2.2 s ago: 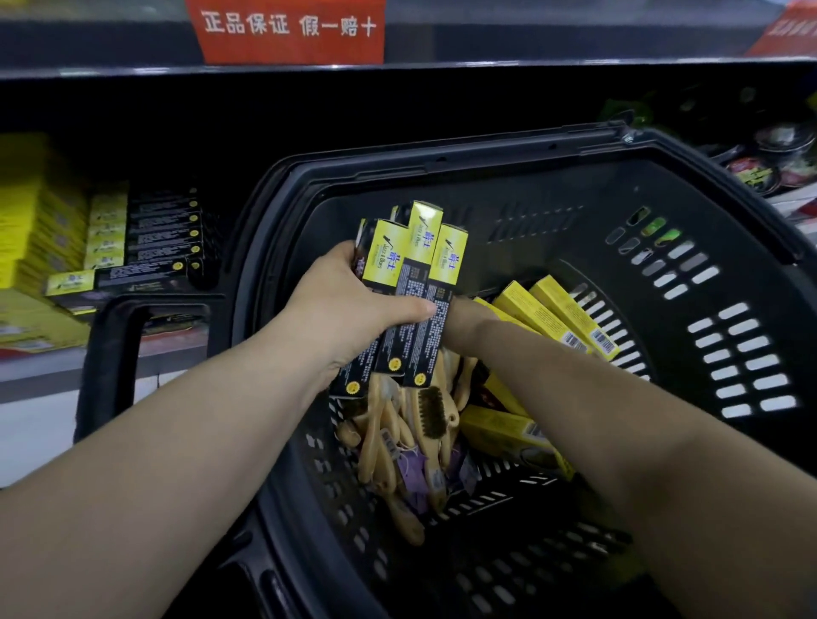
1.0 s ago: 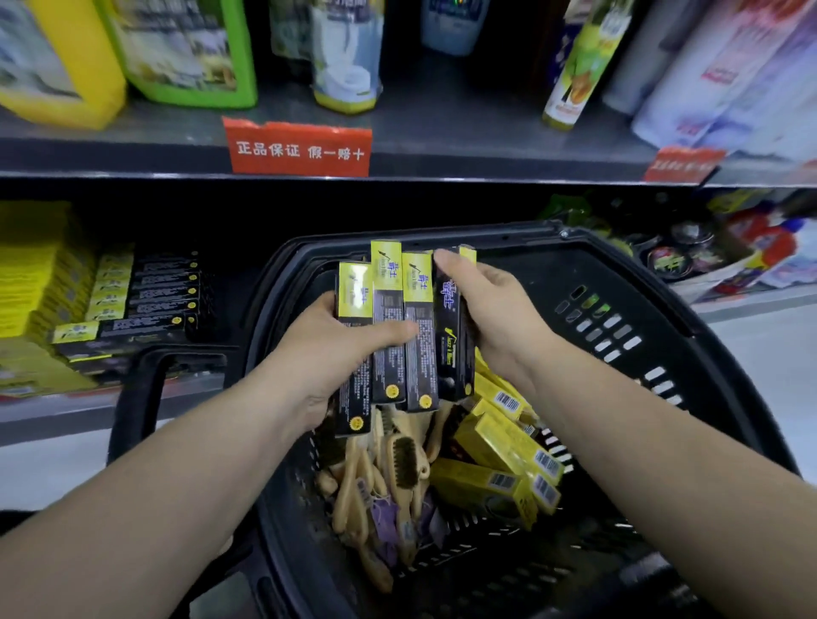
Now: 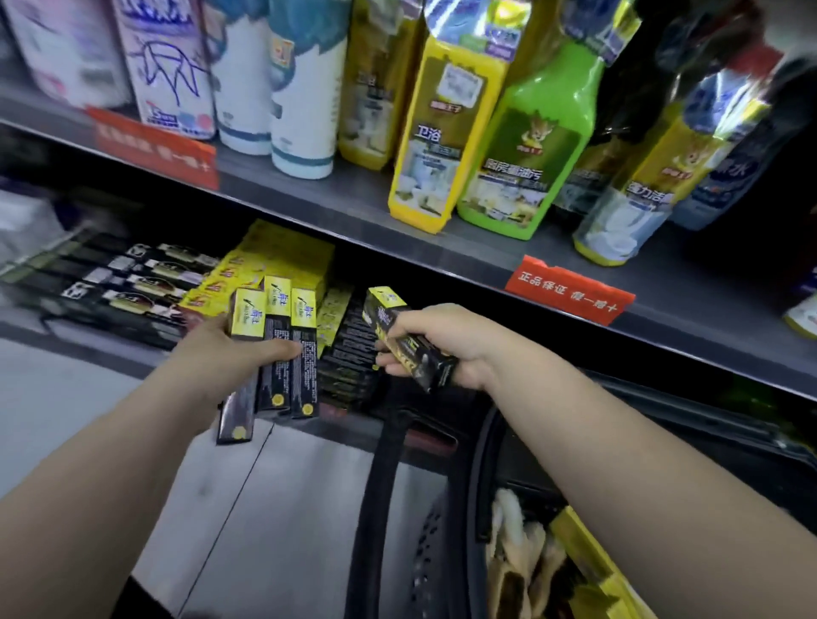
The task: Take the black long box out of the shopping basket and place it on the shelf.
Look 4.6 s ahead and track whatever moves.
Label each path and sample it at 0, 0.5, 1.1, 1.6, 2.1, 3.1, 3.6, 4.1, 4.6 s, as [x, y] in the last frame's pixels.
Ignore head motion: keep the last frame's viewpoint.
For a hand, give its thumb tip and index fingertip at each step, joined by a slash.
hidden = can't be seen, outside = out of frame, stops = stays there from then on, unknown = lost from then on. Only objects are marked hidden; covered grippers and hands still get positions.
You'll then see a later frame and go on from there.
long black box with yellow end: [408, 338] [341, 334] [342, 346] stops
long black box with yellow end: [304, 354] [264, 330] [281, 332] [290, 330] [361, 294] [345, 335] stops
long black box with yellow end: [277, 342] [236, 324] [253, 325] [262, 326] [269, 319] [280, 328] [294, 321] [373, 291] [349, 325]
long black box with yellow end: [243, 364] [213, 351] [230, 351] [240, 352] [253, 349] [263, 355] [279, 349] [287, 349] [296, 356]
left hand: [308, 347]/[265, 338] [260, 326]/[235, 317] [277, 325]/[247, 315] [286, 327]/[260, 314] [292, 315]/[270, 313] [303, 325]/[283, 319] [306, 304]/[303, 312] [297, 298]/[280, 323] [302, 312]/[296, 334]
right hand: [385, 336]/[383, 341] [340, 330]/[346, 325] [359, 382]/[340, 331] [314, 306]/[310, 300] [356, 305]/[372, 284] [354, 379]/[361, 319] [293, 344]/[289, 310] [368, 269]/[367, 294] [354, 326]/[350, 307]

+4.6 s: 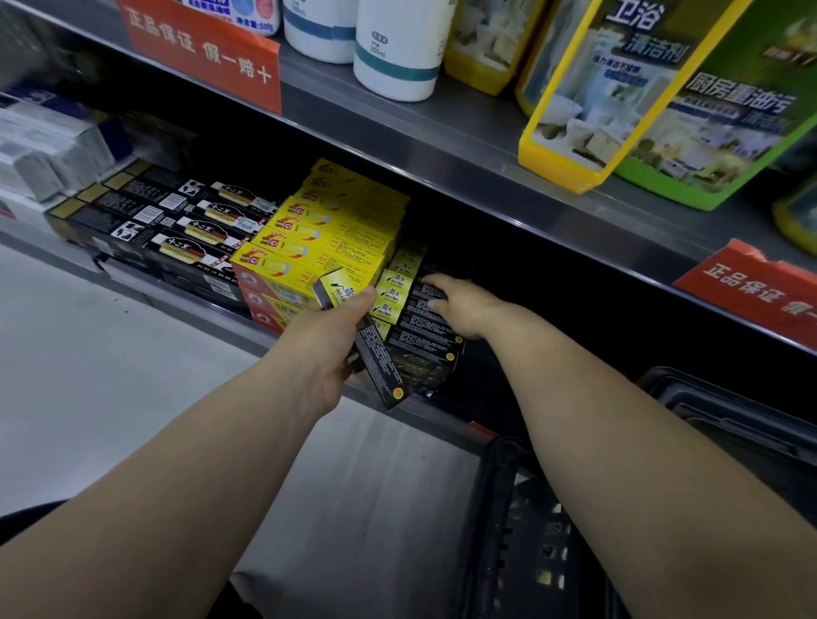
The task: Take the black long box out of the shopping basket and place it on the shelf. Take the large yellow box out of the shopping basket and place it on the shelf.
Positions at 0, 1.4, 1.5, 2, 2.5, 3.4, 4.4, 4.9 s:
long black box with yellow end: [364, 338] [429, 277] stops
left hand: [375, 285]/[365, 311] [393, 356]/[399, 351] [392, 353]/[396, 336] [614, 424]/[644, 419] outside outside [703, 606]/outside outside
right hand: [427, 299]/[422, 274] [445, 299]/[467, 271] [453, 301]/[473, 278] [630, 406]/[632, 394] outside outside outside outside

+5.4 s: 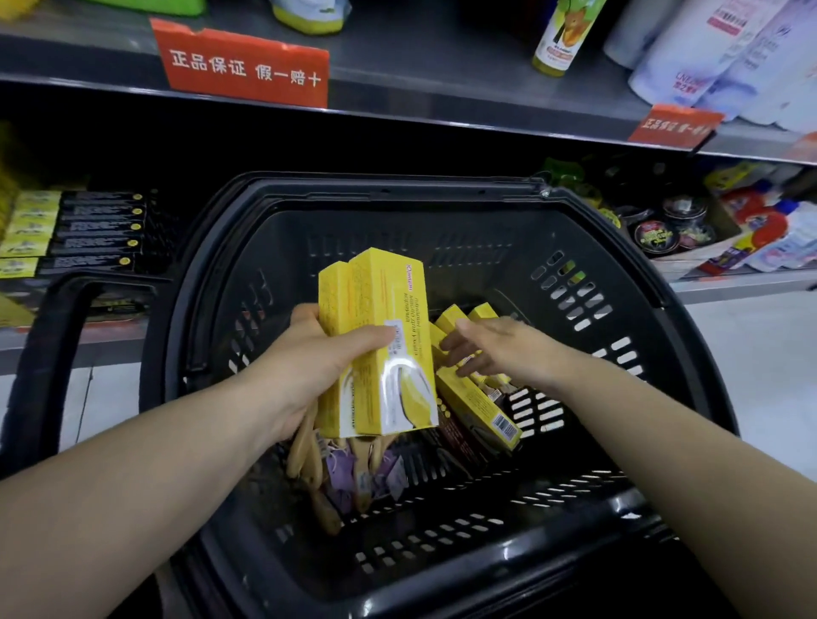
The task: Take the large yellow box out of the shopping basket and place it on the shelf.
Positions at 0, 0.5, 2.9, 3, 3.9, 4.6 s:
large yellow box: [340, 351] [349, 344] hidden [129, 302] outside [75, 295]
large yellow box: [393, 342] [405, 335] hidden [69, 216] [37, 279] [84, 227]
large yellow box: [479, 408] [480, 403] [226, 187] [250, 216] [196, 280] [207, 282]
right hand: [450, 327]/[441, 355] [501, 425]/[500, 389] [241, 196]/[273, 223] [263, 211]/[298, 226] [259, 291]/[223, 262] [92, 250]/[84, 252]

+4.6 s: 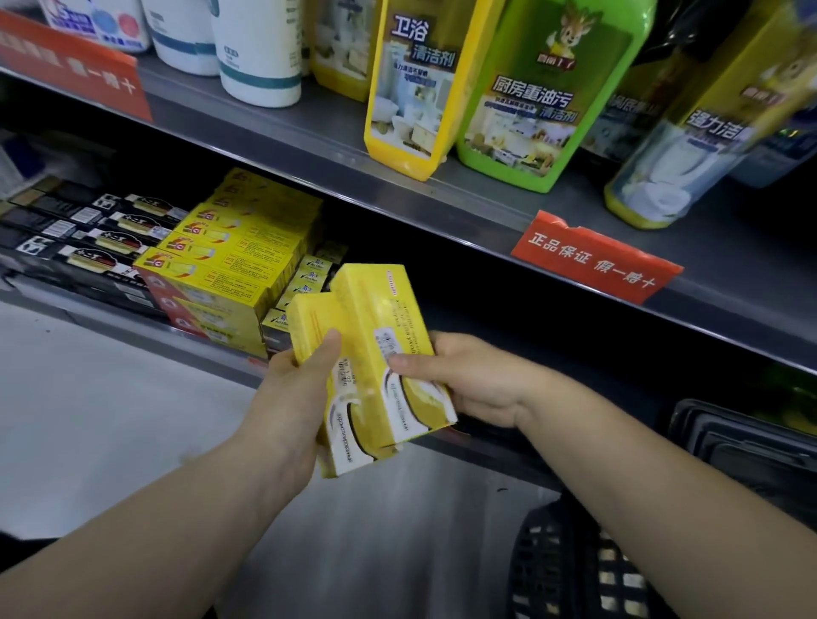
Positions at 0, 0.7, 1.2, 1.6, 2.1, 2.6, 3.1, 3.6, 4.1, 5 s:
large yellow box: [334, 383] [315, 377] [363, 371] [461, 312] [416, 336] [429, 338] stops
large yellow box: [393, 351] [414, 354] [419, 357] stops
large yellow box: outside outside outside outside outside outside [723, 588] outside [737, 602] [726, 603]
large yellow box: [776, 599] [776, 599] [776, 599] [776, 599] [776, 599] [776, 599] [776, 599] [776, 599] [776, 599] outside
left hand: [337, 328]/[335, 340] [302, 335]/[291, 340] [347, 345]/[351, 349] [385, 381]/[388, 364] [403, 381]/[413, 372] [673, 477]/[686, 461] outside outside [765, 613]/[732, 570] [762, 578]/[719, 555]
right hand: [384, 369]/[371, 361] [423, 372]/[424, 337] [379, 361]/[372, 356] [466, 310]/[476, 291] [431, 353]/[430, 322] [650, 421]/[635, 402] outside/[746, 598] outside [778, 617]/[732, 595] outside

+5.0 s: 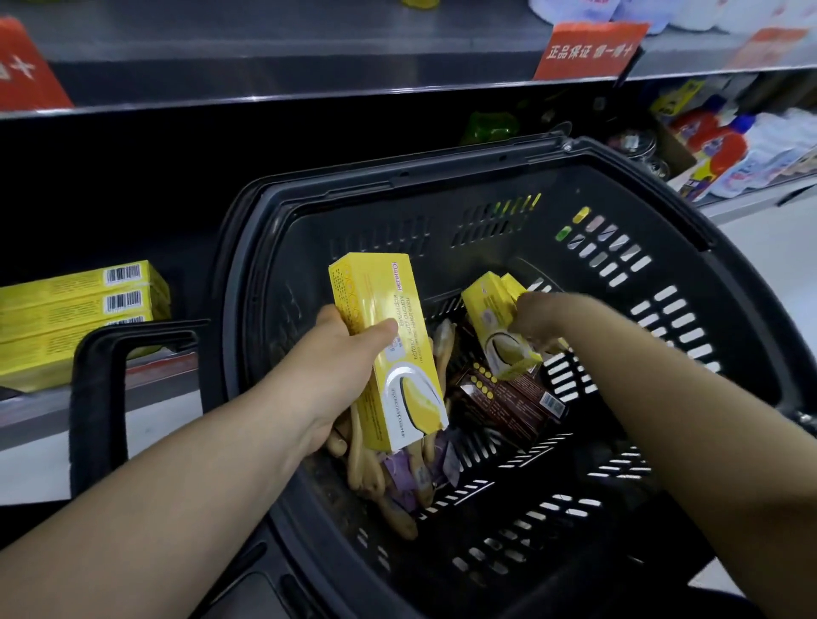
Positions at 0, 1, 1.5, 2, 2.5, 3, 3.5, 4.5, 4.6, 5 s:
large yellow box: [389, 351] [356, 343] [359, 345] [335, 329] outside outside outside outside stops
large yellow box: [500, 327] [419, 351] [423, 353] [418, 300] [87, 290] outside outside outside [9, 240] [53, 245]
large yellow box: [516, 287] [528, 317] [517, 335] [538, 227] [245, 201] outside [74, 234] [69, 255] [68, 257] [66, 264]
left hand: [389, 314]/[376, 316] [426, 322]/[364, 301] [436, 328]/[369, 307] [401, 252]/[378, 260] [46, 190]/[209, 226] outside outside outside outside outside
right hand: [516, 331]/[525, 339] [528, 314]/[534, 286] [518, 332]/[524, 324] [563, 207]/[500, 245] [227, 156]/[161, 206] [4, 240]/outside [80, 233]/[70, 205] outside [1, 231]/[54, 215] [86, 243]/[78, 217]

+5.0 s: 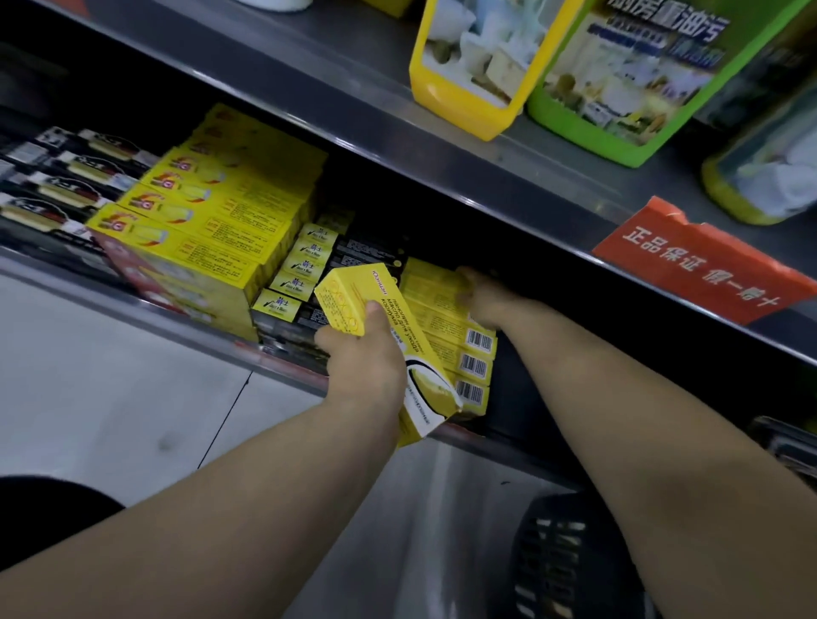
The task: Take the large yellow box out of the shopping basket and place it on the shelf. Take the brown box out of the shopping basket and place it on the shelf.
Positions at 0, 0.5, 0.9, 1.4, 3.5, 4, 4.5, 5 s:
large yellow box: [393, 351] [413, 329] [470, 272] [443, 262] [537, 318] stops
brown shoe polish box: hidden hidden hidden hidden hidden outside [670, 567] [666, 574]
left hand: [363, 301]/[327, 326] [391, 297]/[374, 313] [439, 307]/[399, 274] [432, 310]/[406, 294] outside outside/[812, 614] outside outside/[799, 603]
right hand: [459, 291]/[457, 264] [432, 303]/[416, 314] [487, 283]/[493, 249] [463, 281]/[458, 252] unknown

